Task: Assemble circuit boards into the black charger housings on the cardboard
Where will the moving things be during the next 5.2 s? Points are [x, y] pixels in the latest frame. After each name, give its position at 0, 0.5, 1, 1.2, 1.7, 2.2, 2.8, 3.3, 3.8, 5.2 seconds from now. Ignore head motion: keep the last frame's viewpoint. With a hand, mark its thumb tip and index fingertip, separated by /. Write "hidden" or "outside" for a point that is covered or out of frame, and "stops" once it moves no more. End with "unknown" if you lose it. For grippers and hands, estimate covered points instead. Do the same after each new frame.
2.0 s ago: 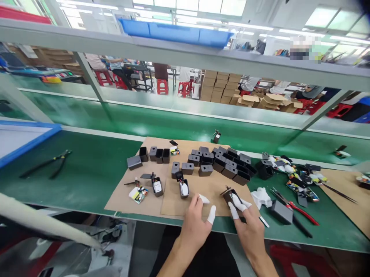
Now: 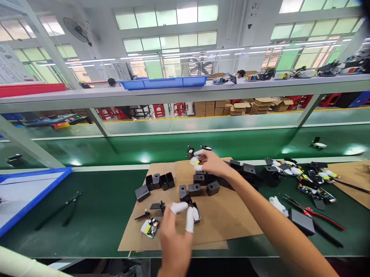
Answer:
circuit board with white paste and plug cap: [197, 162] [304, 229] outside outside outside outside outside outside outside outside
black charger housing: [195, 189] [203, 186] outside outside outside outside outside outside outside outside
left hand: [187, 211]/[187, 208] [208, 187]/[202, 186] outside outside/[232, 276] outside outside outside outside outside outside
right hand: [190, 165]/[191, 156] [309, 241]/[274, 213] outside/[273, 246] outside/[272, 253] outside outside outside outside outside outside

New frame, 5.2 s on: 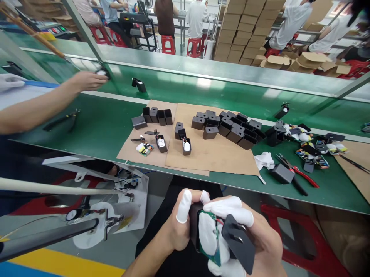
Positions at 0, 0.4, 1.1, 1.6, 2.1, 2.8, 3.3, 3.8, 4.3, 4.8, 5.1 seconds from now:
circuit board with white paste and plug cap: [214, 236] [210, 236] [208, 233] [207, 231] [207, 230] [206, 228] [209, 230] [213, 234] [208, 231] [207, 229] [205, 227]
black charger housing: [197, 225] [194, 224] [194, 221] [193, 221] [193, 220] [193, 219] [194, 220] [196, 223] [195, 221] stops
left hand: [185, 193]/[201, 219] [183, 190]/[202, 213] [187, 189]/[200, 216] [183, 188]/[200, 213] [184, 188]/[201, 209] [181, 190]/[202, 204] [184, 190]/[199, 213] [189, 191]/[197, 217] [190, 189]/[198, 214] [185, 190]/[198, 214] [184, 190]/[201, 210]
right hand: [209, 267]/[214, 218] [204, 258]/[210, 217] [200, 252]/[207, 216] [199, 247]/[205, 217] [200, 246]/[208, 218] [200, 244]/[203, 215] [212, 239]/[213, 212] [215, 245]/[215, 216] [207, 244]/[210, 217] [208, 237]/[206, 213] [206, 236]/[205, 212]

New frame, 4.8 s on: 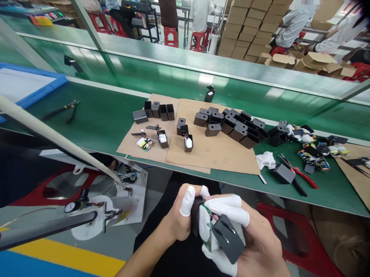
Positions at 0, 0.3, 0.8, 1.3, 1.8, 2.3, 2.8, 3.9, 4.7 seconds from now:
circuit board with white paste and plug cap: [210, 227] [209, 225] [208, 223] [209, 223] [208, 220] [197, 210] hidden hidden hidden
black charger housing: [196, 218] [196, 216] [196, 217] [196, 217] [196, 215] [187, 205] [54, 264] hidden outside
left hand: [189, 187]/[200, 211] [187, 187]/[203, 208] [198, 183]/[200, 209] [202, 182]/[198, 208] [203, 182]/[199, 207] [194, 171]/[188, 198] unknown
right hand: [211, 234]/[211, 211] [209, 234]/[210, 210] [211, 234]/[208, 210] [213, 235]/[211, 209] [212, 232]/[207, 207] [198, 216]/[195, 192] unknown

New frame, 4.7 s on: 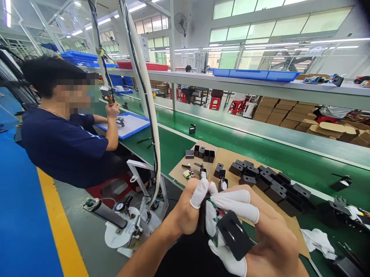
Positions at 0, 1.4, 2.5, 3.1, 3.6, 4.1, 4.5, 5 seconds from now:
circuit board with white paste and plug cap: [216, 222] [216, 216] hidden hidden [257, 204] [242, 221] [232, 230] [237, 235]
black charger housing: [203, 214] [206, 212] hidden hidden [240, 208] [225, 217] [215, 228] [222, 233]

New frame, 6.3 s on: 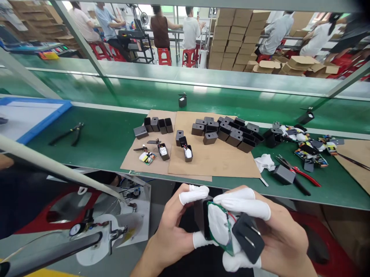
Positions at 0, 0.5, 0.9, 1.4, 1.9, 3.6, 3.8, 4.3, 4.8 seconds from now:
circuit board with white paste and plug cap: [224, 227] [217, 225] [216, 224] [213, 220] [210, 219] [244, 211] [246, 215] [236, 213] [229, 210]
black charger housing: [203, 218] [200, 218] [200, 218] [200, 216] [200, 216] [203, 193] [212, 198] [211, 202] [208, 202]
left hand: [218, 246]/[208, 197] [219, 244]/[207, 197] [219, 243]/[207, 197] [219, 239]/[208, 197] [222, 244]/[208, 199] [209, 217]/[189, 170] [221, 223]/[203, 178] [227, 228]/[213, 180] [225, 229]/[211, 180]
right hand: [224, 266]/[225, 207] [218, 243]/[217, 208] [216, 242]/[214, 206] [214, 238]/[212, 205] [206, 244]/[203, 197] [248, 205]/[243, 187] [267, 218]/[251, 193] [237, 214]/[242, 192] [231, 209]/[232, 187]

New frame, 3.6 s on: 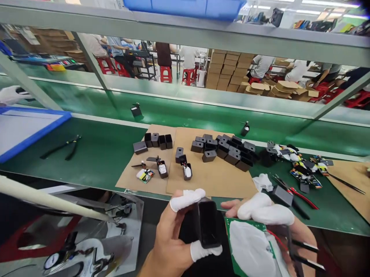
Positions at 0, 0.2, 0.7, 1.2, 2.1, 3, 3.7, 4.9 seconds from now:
circuit board with white paste and plug cap: [253, 249] [256, 257] [245, 252] [237, 248] [235, 247] [233, 245] [217, 216] [214, 201]
black charger housing: [208, 223] [217, 229] [217, 234] [214, 234] [213, 234] [212, 234] [223, 234] [218, 211]
left hand: [214, 251]/[193, 197] [227, 258]/[209, 207] [234, 265]/[218, 210] [232, 266]/[217, 210] [230, 263]/[215, 211] [232, 262]/[217, 212] [212, 240]/[213, 200] [219, 218]/[207, 197]
right hand: [256, 242]/[251, 222] [277, 261]/[260, 232] [245, 251]/[251, 229] [238, 244]/[240, 223] [232, 256]/[237, 225] [234, 247]/[232, 223] outside/[233, 199] [227, 199]/[216, 191]

